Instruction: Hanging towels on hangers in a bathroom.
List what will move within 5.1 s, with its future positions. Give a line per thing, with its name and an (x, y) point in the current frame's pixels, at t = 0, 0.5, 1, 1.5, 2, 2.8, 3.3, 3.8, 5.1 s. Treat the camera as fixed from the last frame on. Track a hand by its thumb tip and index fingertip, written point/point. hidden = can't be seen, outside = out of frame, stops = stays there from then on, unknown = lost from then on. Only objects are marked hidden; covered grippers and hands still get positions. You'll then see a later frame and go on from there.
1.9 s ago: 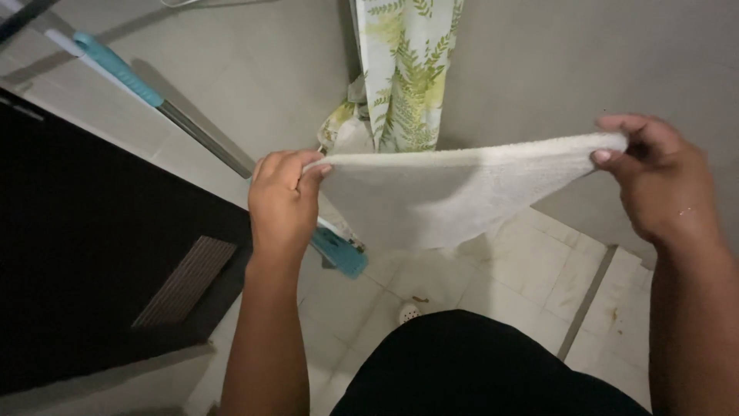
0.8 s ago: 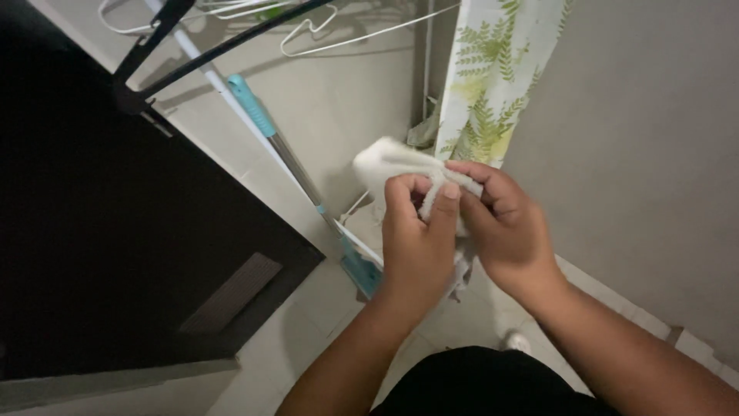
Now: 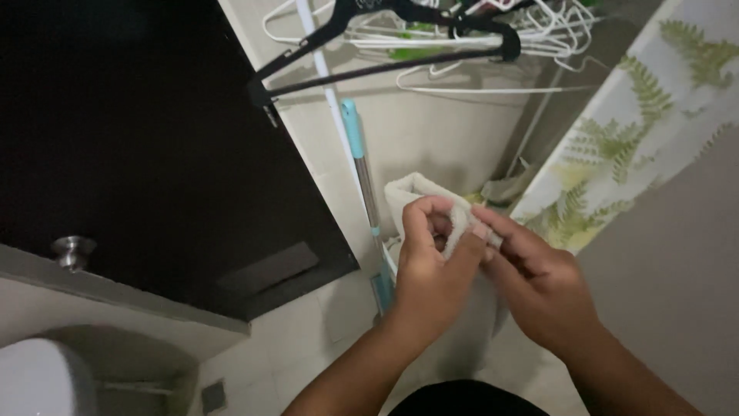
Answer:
white ribbed towel: (445, 231) (466, 197) (501, 194) (514, 178) (511, 192) (518, 237) (508, 289) (493, 319) outside
white wire hanger: (369, 29) (369, 29) (369, 29) (428, 14) (496, 11) (578, 73) (505, 143) (462, 217) (658, 303)
left hand: (481, 231)/(450, 209) (510, 213)/(481, 168) (500, 146)/(500, 126) (520, 135)/(520, 111) (512, 140)/(510, 118) (525, 181)/(529, 162) (513, 226)/(513, 207) (510, 288)/(513, 270) (725, 405)/(724, 380)
right hand: (488, 255)/(484, 213) (512, 232)/(523, 149) (556, 96)/(533, 78) outside outside (622, 82)/(611, 77) (558, 161)/(555, 159) (521, 217)/(516, 213) (729, 366)/(713, 360)

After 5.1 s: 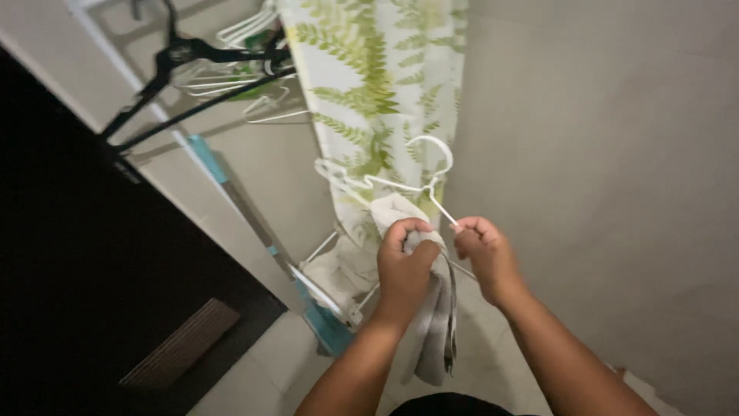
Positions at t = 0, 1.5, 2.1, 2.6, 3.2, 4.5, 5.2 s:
white ribbed towel: (430, 289) (716, 387) (673, 378) (667, 351) (679, 405) (661, 412) outside
white wire hanger: (418, 208) outside (722, 327) (678, 332) (677, 356) (663, 327) (691, 328)
left hand: (433, 246)/(427, 230) (698, 327)/(696, 309) (659, 344)/(652, 332) (671, 319)/(672, 322) (691, 367)/(694, 363) (702, 353)/(704, 347) (707, 373)/(706, 361)
right hand: (461, 229)/(456, 231) outside outside (713, 385)/(701, 359) (692, 384)/(714, 342) (702, 361)/(691, 340) (732, 356)/(715, 337)

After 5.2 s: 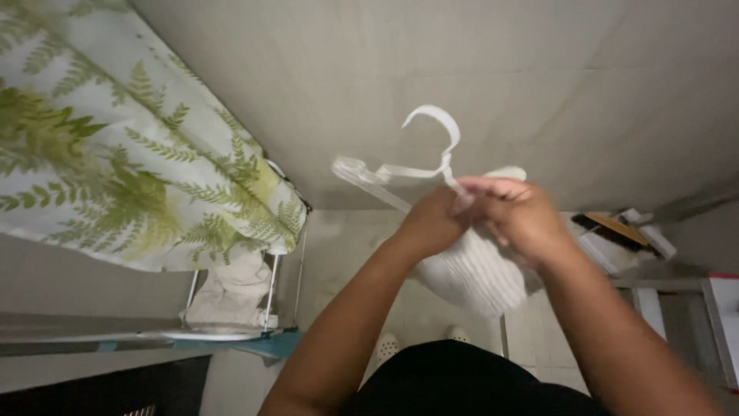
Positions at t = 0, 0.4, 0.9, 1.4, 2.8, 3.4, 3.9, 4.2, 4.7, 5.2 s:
white ribbed towel: (479, 266) (473, 255) (496, 240) (450, 250) (484, 237) (453, 211) (439, 254) (427, 254) (433, 233) (423, 222)
white wire hanger: (436, 194) (449, 175) (463, 166) (435, 204) (467, 151) (434, 153) (421, 185) (406, 161) (392, 157) (376, 146)
left hand: (470, 214)/(471, 200) (418, 223)/(409, 205) (462, 266)/(447, 217) (437, 193)/(441, 192) (437, 237)/(437, 217) (500, 263)/(501, 212) (454, 246)/(448, 222) (445, 240)/(442, 217) (439, 226)/(441, 190) (434, 196)/(438, 172)
right hand: (467, 200)/(455, 188) (476, 180)/(467, 163) (497, 176)/(482, 160) (466, 217)/(453, 205) (507, 156)/(496, 138) (464, 150)/(454, 133) (467, 188)/(452, 172) (488, 229)/(479, 209) (486, 214)/(488, 206) (479, 227)/(467, 215)

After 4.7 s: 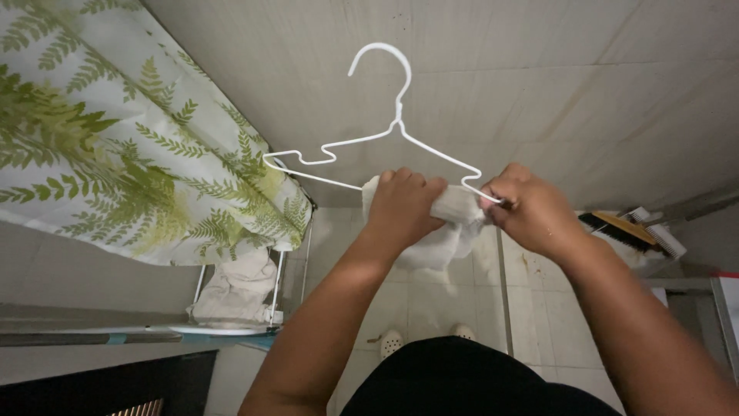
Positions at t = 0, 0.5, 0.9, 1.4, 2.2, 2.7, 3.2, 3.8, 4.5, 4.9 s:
white ribbed towel: (433, 231) (423, 221) (421, 204) (407, 190) (418, 210) (442, 206) (439, 234) (425, 198) (417, 187) (424, 116)
white wire hanger: (393, 156) (377, 146) (381, 141) (401, 113) (440, 139) (456, 139) (460, 155) (468, 120) (499, 63) outside
left hand: (439, 224)/(441, 189) (434, 195)/(439, 171) (431, 192)/(435, 173) (450, 205)/(448, 174) (346, 124)/(344, 128) (353, 167)/(336, 151) (396, 172)/(374, 177) (396, 148)/(378, 164) (399, 79)/(376, 93) outside
right hand: (486, 212)/(488, 204) (479, 225)/(467, 214) (467, 219)/(472, 205) (473, 204)/(485, 211) (523, 225)/(519, 225) (549, 227)/(548, 230) (572, 203)/(571, 207) (538, 158)/(620, 132) (577, 68)/(582, 42) outside

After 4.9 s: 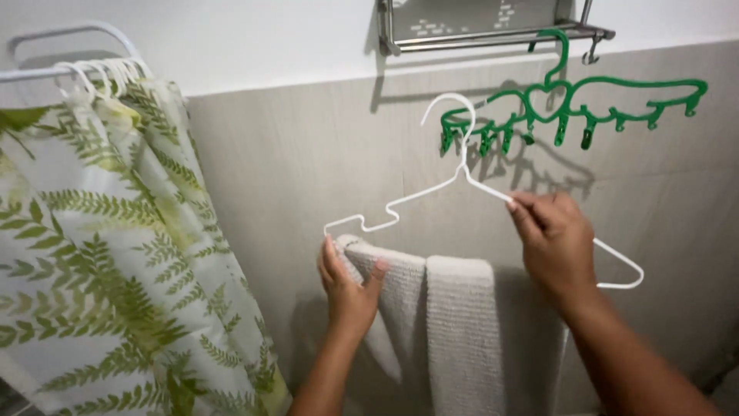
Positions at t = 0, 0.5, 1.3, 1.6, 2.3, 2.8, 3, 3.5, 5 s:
white ribbed towel: (439, 335) (447, 276) (450, 200) (450, 213) (407, 229) stops
white wire hanger: (468, 214) (465, 157) (459, 79) (439, 99) (432, 118) hidden hidden hidden hidden
left hand: (384, 263)/(325, 236) (347, 215)/(334, 207) (365, 146)/(373, 155) (402, 157)/(368, 162) (403, 224)/(355, 217) (366, 286)/(305, 279) (328, 339)/(256, 340) outside outside
right hand: (512, 206)/(513, 196) (501, 136)/(495, 124) (488, 50)/(479, 47) (465, 81)/(453, 77) (437, 166)/(420, 151) (363, 278)/(346, 267) (335, 324)/(311, 318) outside outside

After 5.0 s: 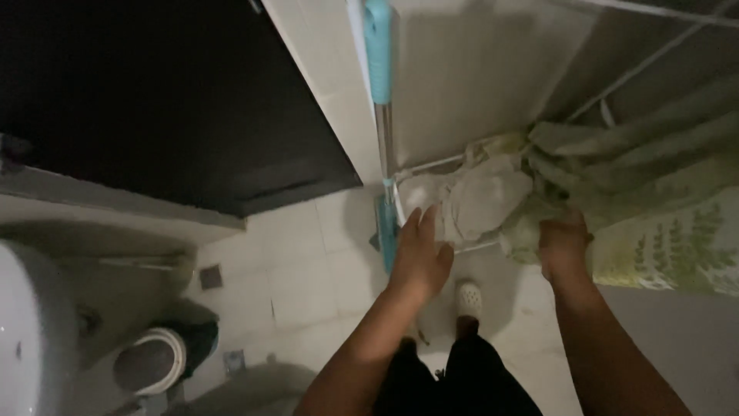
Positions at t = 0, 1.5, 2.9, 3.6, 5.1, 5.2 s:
crumpled white towels: (468, 202) (442, 194) hidden hidden hidden hidden
left hand: (448, 249)/(430, 210) (439, 245)/(434, 231) (710, 307)/(697, 268) unknown
right hand: (547, 227)/(559, 217) (475, 223)/(471, 219) outside outside unknown

